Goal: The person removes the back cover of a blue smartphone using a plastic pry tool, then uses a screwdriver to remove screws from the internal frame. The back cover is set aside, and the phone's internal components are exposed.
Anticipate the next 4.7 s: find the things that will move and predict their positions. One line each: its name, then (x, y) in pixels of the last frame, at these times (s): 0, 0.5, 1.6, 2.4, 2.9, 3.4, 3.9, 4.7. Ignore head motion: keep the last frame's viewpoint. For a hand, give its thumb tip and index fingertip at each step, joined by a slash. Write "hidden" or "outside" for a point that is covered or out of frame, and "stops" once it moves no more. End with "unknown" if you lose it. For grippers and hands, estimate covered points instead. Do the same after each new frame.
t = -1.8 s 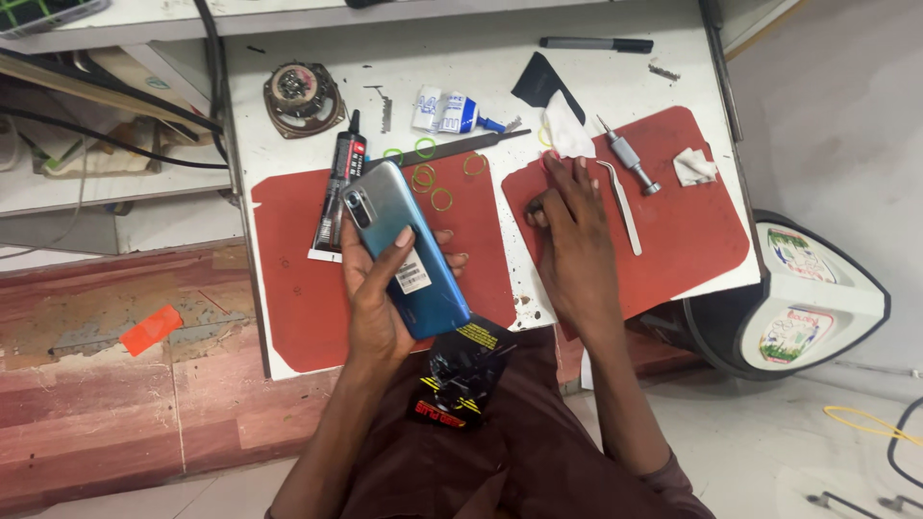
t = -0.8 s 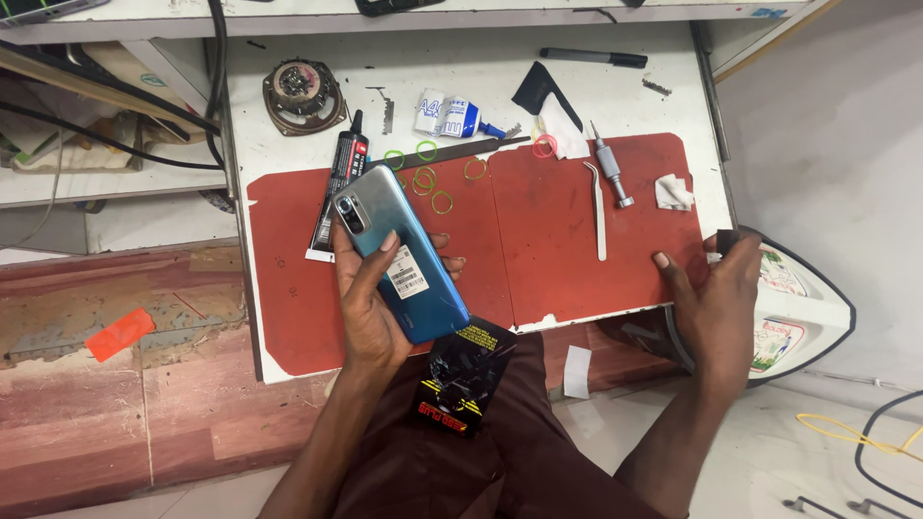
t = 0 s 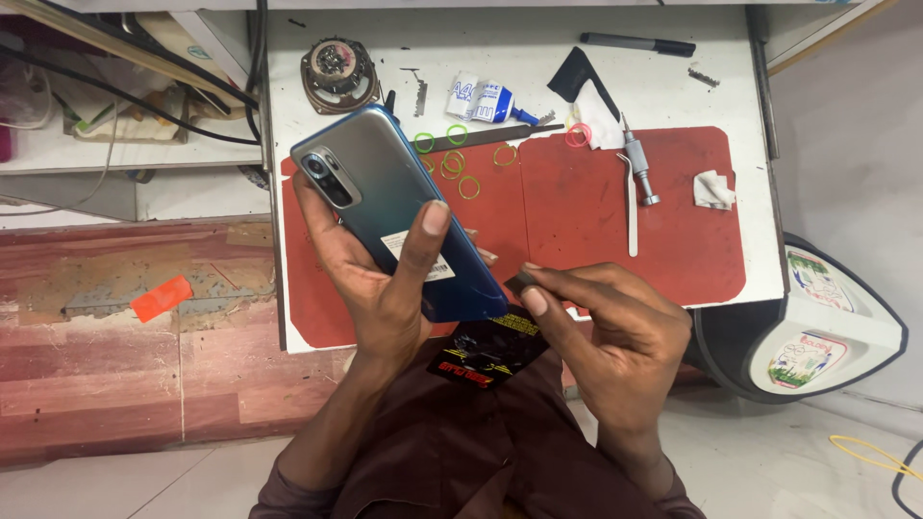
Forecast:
blue smartphone: (399, 219) (394, 221) (389, 235) (417, 242) (406, 238) (402, 251) (404, 255) (405, 241)
left hand: (437, 212)/(345, 151) (431, 208)/(338, 158) (429, 232)/(297, 194) (460, 238)/(361, 190) (439, 225)/(337, 183) (452, 247)/(344, 221) (460, 250)/(355, 227) (452, 234)/(353, 198)
right hand: (531, 292)/(538, 266) (520, 290)/(532, 267) (513, 287)/(520, 267) (532, 293)/(526, 272) (539, 301)/(541, 274) (526, 292)/(531, 274) (519, 287)/(518, 265) (532, 294)/(523, 279)

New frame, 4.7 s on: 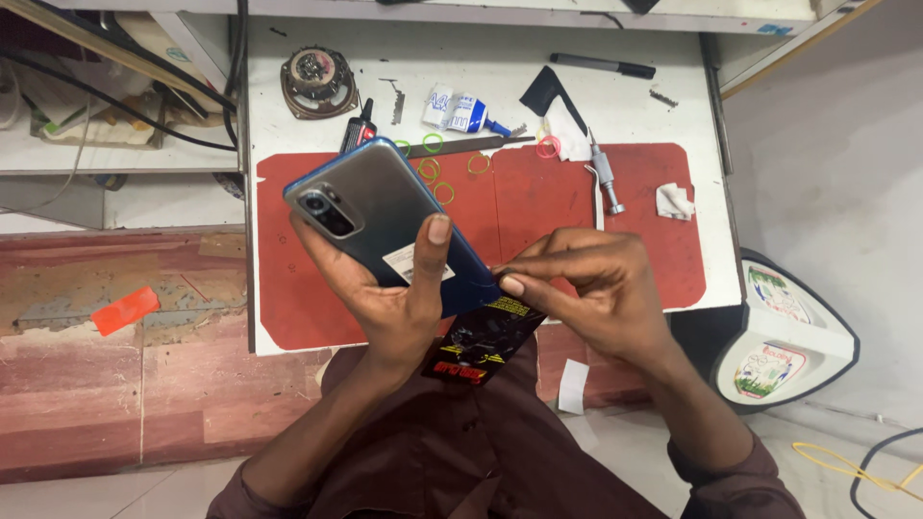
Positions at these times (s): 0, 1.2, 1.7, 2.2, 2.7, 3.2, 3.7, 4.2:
blue smartphone: (392, 231) (414, 220) (427, 231) (416, 221) (434, 230) (428, 230) (434, 237) (391, 236)
small metal razor blade: (498, 274) (505, 280) (511, 294) hidden hidden hidden (526, 302) (559, 252)
left hand: (438, 223)/(342, 188) (451, 216)/(358, 158) (464, 220)/(371, 167) (466, 211)/(395, 166) (483, 217)/(408, 154) (481, 222)/(407, 163) (464, 224)/(401, 167) (402, 221)/(328, 168)
right hand: (515, 285)/(506, 270) (520, 290)/(511, 268) (523, 301)/(510, 281) (513, 293)/(512, 275) (514, 300)/(505, 305) (511, 296)/(507, 296) (546, 298)/(541, 298) (558, 256)/(559, 223)

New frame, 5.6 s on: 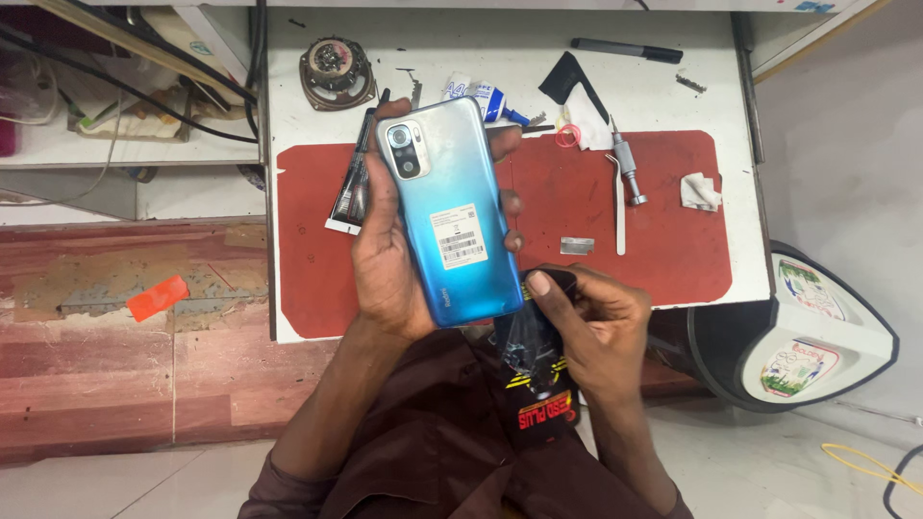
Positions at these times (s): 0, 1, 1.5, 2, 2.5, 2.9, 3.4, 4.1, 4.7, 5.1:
blue smartphone: (448, 213) (453, 232) (448, 221) (450, 223) (456, 239) (454, 233) (460, 238) (469, 263) (473, 276) (476, 285)
black plastic pry sheet with red and yellow print: (532, 358) (543, 341) (509, 327) (493, 303) (497, 307) (516, 339) (491, 345) (531, 337) (533, 337) (518, 326)
left hand: (361, 155)/(440, 106) (373, 169)/(448, 133) (505, 191)/(451, 131) (474, 181)/(443, 135) (476, 194)/(448, 147) (484, 168)/(445, 144) (483, 188)/(449, 145) (501, 207)/(468, 167) (471, 200)/(473, 183) (480, 209)/(483, 198)
right hand: (539, 282)/(530, 275) (533, 261)/(524, 262) (491, 269)/(493, 257) (484, 262)/(490, 251) (488, 271)/(498, 260) (497, 283)/(499, 273) (499, 277)/(506, 267) (512, 280)/(523, 274) (517, 273)/(529, 267) (523, 254)/(528, 250)

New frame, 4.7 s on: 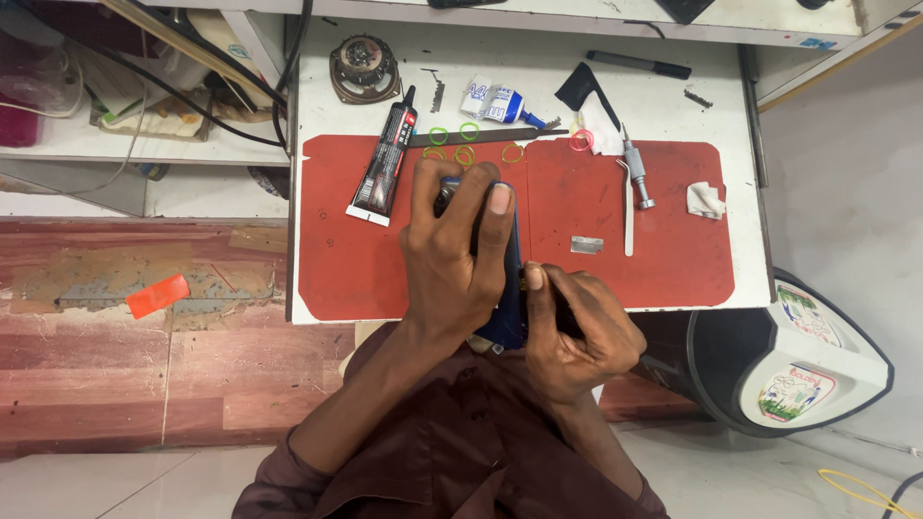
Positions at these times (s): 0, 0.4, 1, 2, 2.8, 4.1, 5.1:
blue smartphone: (495, 265) (497, 274) (518, 267) (503, 226) (498, 251) (486, 293) (488, 305)
black plastic pry sheet with red and yellow print: (561, 313) (549, 300) (558, 287) (550, 255) (544, 275) (568, 311) (546, 309)
left hand: (499, 192)/(498, 178) (506, 201)/(506, 192) (555, 219)/(541, 171) (524, 213)/(513, 154) (516, 231)/(506, 182) (440, 190)/(534, 215) (458, 195)/(535, 231)
right hand: (534, 266)/(545, 262) (542, 248)/(546, 245) (571, 223)/(572, 216) (541, 191)/(543, 183) (523, 210)/(526, 199) (554, 250)/(558, 244) (556, 245)/(539, 243)

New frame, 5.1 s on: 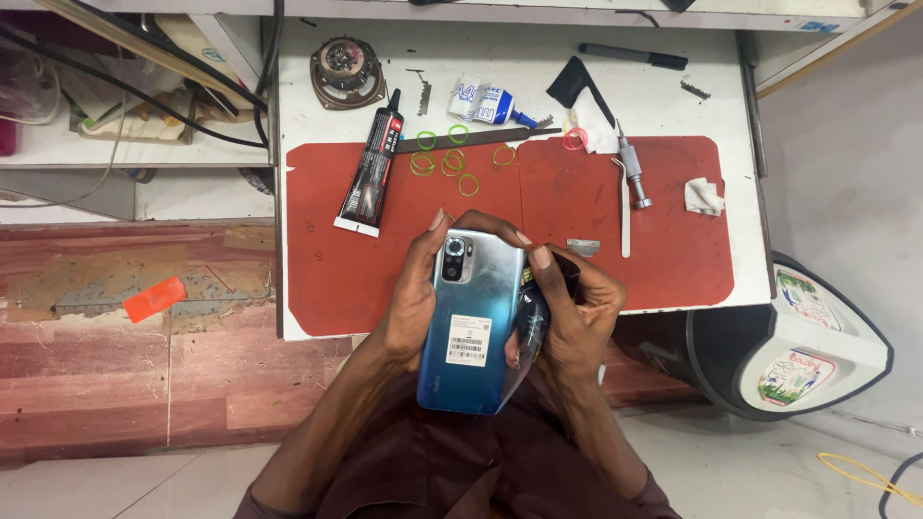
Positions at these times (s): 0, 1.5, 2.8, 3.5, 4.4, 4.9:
blue smartphone: (470, 321) (477, 369) (491, 345) (498, 358) (499, 398) (498, 390)
black plastic pry sheet with red and yellow print: (532, 320) (593, 346) (590, 336) (604, 335) (605, 375) (616, 339)
left hand: (436, 208)/(517, 242) (490, 260)/(558, 253) (470, 239)/(551, 265) (493, 268)/(541, 277) (509, 302)/(526, 293) (494, 319)/(552, 347)
right hand: (541, 254)/(524, 251) (553, 293)/(551, 280) (557, 273)/(559, 256) (559, 296)/(555, 274) (539, 325)/(533, 311) (555, 323)/(545, 307)

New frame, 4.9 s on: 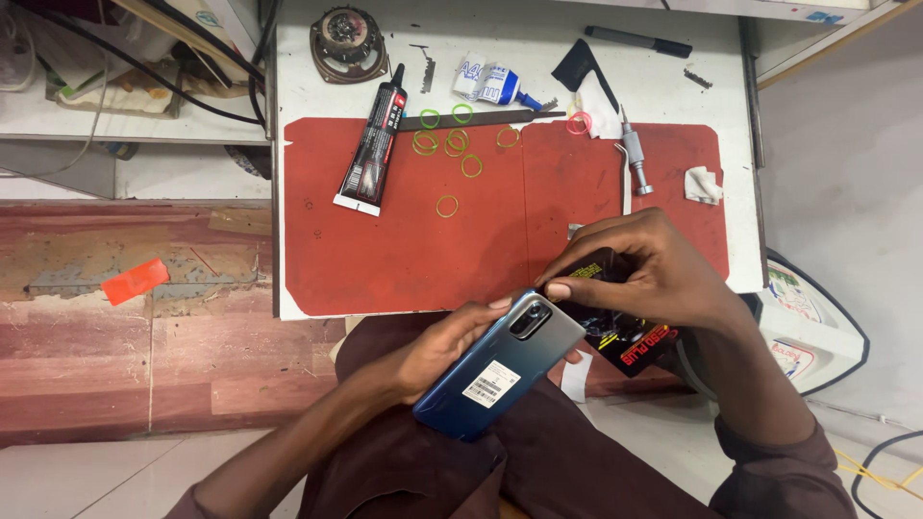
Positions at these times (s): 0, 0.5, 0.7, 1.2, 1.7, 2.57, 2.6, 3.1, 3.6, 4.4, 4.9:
blue smartphone: (499, 365) (502, 372) (505, 375) (502, 350) (490, 256) (503, 251) (503, 251) (508, 255) (515, 270) (477, 239) (461, 217)
black plastic pry sheet with red and yellow print: (620, 311) (628, 322) (636, 319) (629, 293) (597, 310) (596, 340) (596, 342) (598, 381) (599, 403) (579, 388) (674, 251)
left hand: (496, 294)/(552, 324) (517, 303)/(551, 299) (520, 309)/(549, 306) (499, 271)/(548, 284) (441, 185)/(496, 153) (451, 180)/(506, 156) (451, 179)/(506, 154) (437, 177)/(498, 152) (455, 196)/(512, 170) (410, 159)/(483, 140) (384, 137)/(473, 110)
right hand: (559, 296)/(549, 280) (552, 300)/(543, 289) (555, 304)/(541, 295) (560, 270)/(548, 253) (546, 268)/(537, 207) (534, 320)/(505, 259) (533, 321)/(505, 260) (526, 347)/(508, 279) (527, 382)/(502, 286) (503, 346)/(502, 211) (674, 174)/(697, 132)

